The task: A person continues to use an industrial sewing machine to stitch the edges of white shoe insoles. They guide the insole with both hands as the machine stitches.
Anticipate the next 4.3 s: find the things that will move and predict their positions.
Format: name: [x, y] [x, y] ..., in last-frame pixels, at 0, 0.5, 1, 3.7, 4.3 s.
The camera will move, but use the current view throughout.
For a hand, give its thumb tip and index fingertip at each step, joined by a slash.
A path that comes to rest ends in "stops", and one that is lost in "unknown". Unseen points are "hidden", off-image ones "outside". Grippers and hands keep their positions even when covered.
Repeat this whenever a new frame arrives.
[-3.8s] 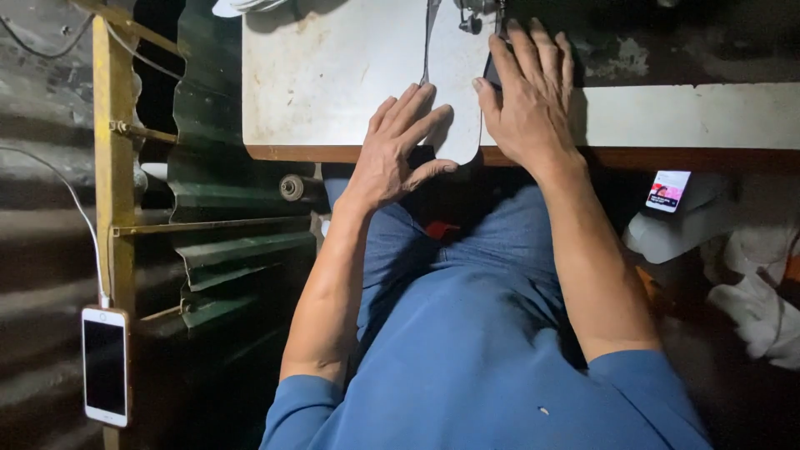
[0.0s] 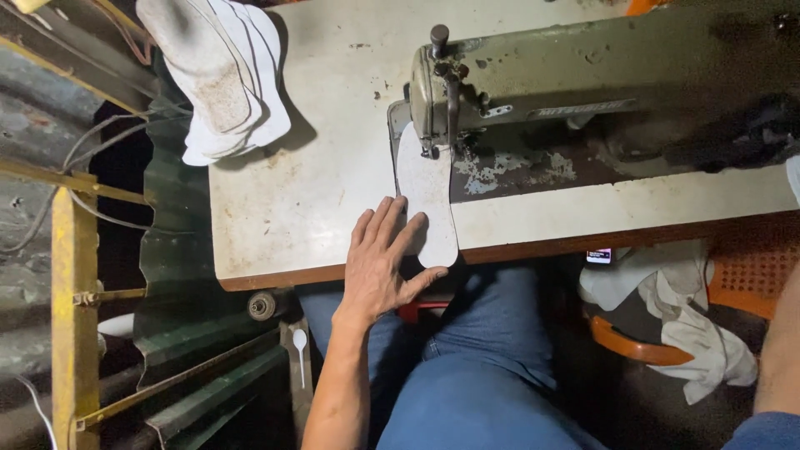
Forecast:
white shoe insole: [426, 194] [428, 193] [425, 182] [405, 158] [401, 156]
left hand: [451, 273]/[424, 214] [449, 269]/[424, 214] [439, 255]/[419, 209] [424, 236]/[410, 196] [420, 230]/[407, 190]

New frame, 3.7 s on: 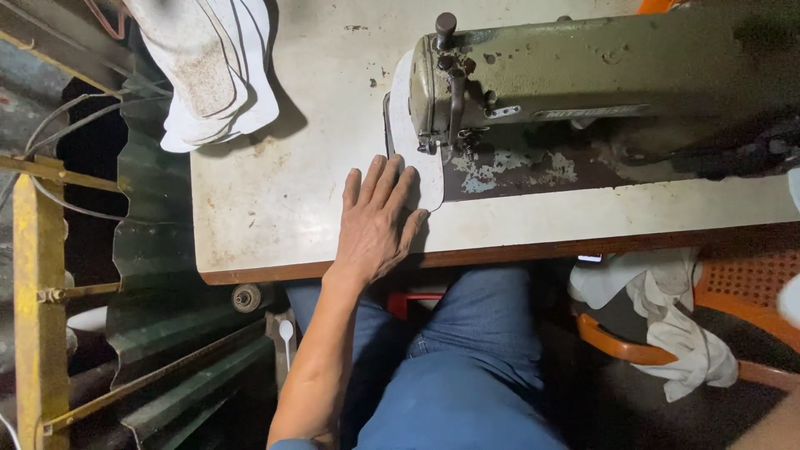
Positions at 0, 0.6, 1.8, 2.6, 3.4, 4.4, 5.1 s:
white shoe insole: [409, 130] [403, 129] [402, 120] [401, 114] [400, 103] [405, 89] [400, 74]
white shoe insole: hidden [450, 298] [441, 293] [430, 282] [428, 272] [431, 256] [432, 241]
left hand: [425, 212]/[412, 171] [421, 205]/[410, 163] [427, 215]/[425, 189] [422, 208]/[420, 191] [421, 205]/[420, 180] [417, 195]/[424, 173] [419, 186]/[423, 170]

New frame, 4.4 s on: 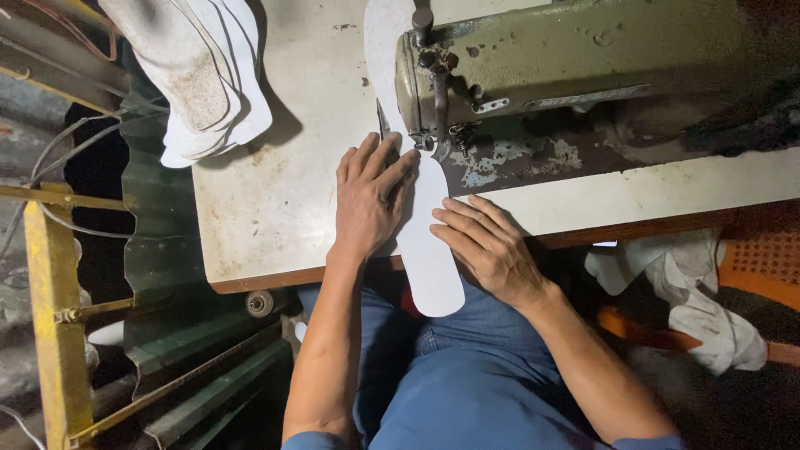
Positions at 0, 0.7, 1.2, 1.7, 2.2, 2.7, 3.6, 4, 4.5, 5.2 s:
white shoe insole: [386, 67] [380, 52] [381, 43] [376, 26] [362, 67] [217, 39] [201, 69] stops
white shoe insole: [426, 236] [427, 222] [425, 224] [421, 217] [417, 213] [417, 204] [419, 198] [421, 190] [419, 186] [421, 180]
left hand: [410, 177]/[416, 153] [411, 167]/[415, 151] [414, 157]/[408, 139] [385, 143]/[390, 112] [373, 142]/[355, 124] [191, 120]/[193, 108] [287, 163]/[270, 135] [434, 276]/[415, 210] [439, 273]/[414, 207] [444, 265]/[416, 199]
right hand: [443, 239]/[431, 229] [450, 228]/[437, 218] [447, 230]/[437, 216] [434, 305]/[429, 207] [439, 277]/[427, 206] [431, 275]/[427, 199] [437, 266]/[431, 195] [427, 279]/[432, 195] [443, 259]/[429, 201] [441, 250]/[430, 198]

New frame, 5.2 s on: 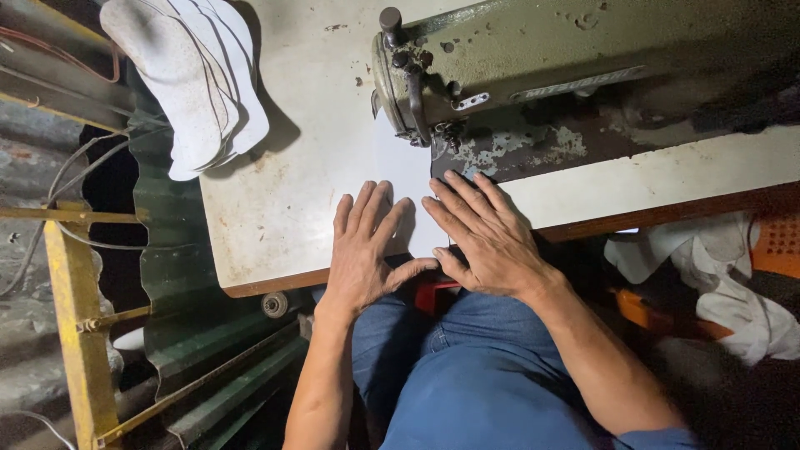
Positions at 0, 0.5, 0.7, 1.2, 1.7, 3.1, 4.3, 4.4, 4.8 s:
white shoe insole: [411, 183] [411, 177] [411, 173] [411, 168] [410, 163] [406, 144] [404, 119] [405, 118] [404, 111]
left hand: [440, 268]/[408, 202] [446, 261]/[407, 194] [451, 256]/[408, 191] [448, 249]/[405, 185] [447, 243]/[403, 180] [428, 218]/[396, 151] [424, 202]/[397, 141] stops
right hand: [435, 252]/[420, 201] [438, 239]/[424, 196] [441, 234]/[427, 196] [445, 223]/[431, 189] [439, 205]/[433, 165] stops

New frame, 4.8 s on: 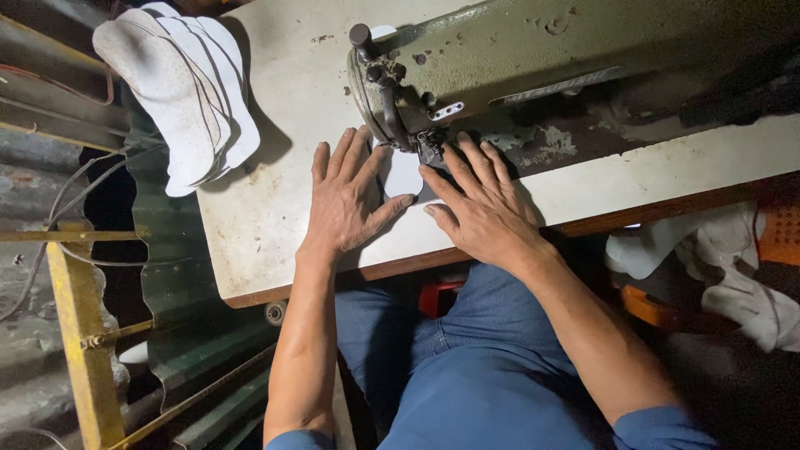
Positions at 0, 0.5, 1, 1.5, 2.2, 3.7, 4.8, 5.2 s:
white shoe insole: [390, 116] [387, 111] [384, 105] [373, 103] [360, 101] [343, 150] [381, 208] [402, 220]
left hand: [415, 200]/[388, 148] [415, 195]/[385, 139] [415, 187]/[385, 127] [413, 181]/[385, 128] [417, 178]/[385, 123] [389, 181]/[364, 159] [420, 242]/[392, 213] [434, 275]/[424, 244]

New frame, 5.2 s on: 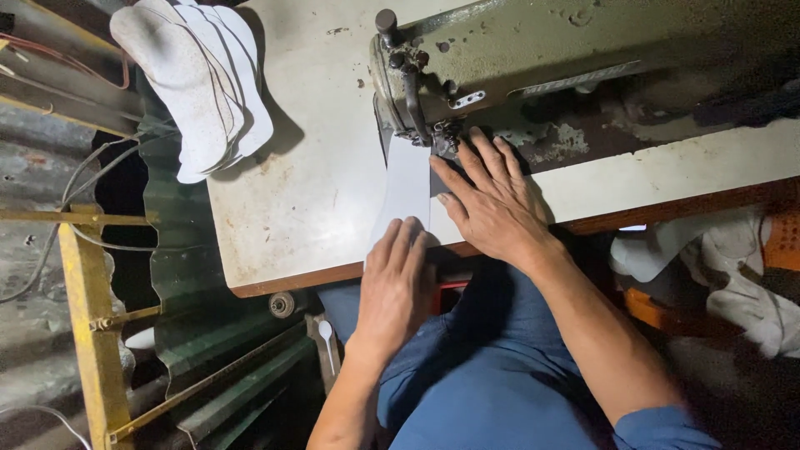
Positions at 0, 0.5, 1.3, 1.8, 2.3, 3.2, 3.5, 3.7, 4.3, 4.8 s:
white shoe insole: [405, 210] [416, 205] [415, 197] [414, 190] [413, 182] [410, 174] [408, 171] [409, 169] [406, 162] [405, 156]
left hand: [435, 265]/[426, 234] [442, 264]/[443, 238] [423, 277]/[411, 247] [416, 272]/[408, 244] [417, 265]/[406, 236] [413, 251]/[399, 222] [413, 248]/[398, 217] [412, 245]/[397, 214] [411, 237]/[396, 207] [409, 229]/[396, 200]

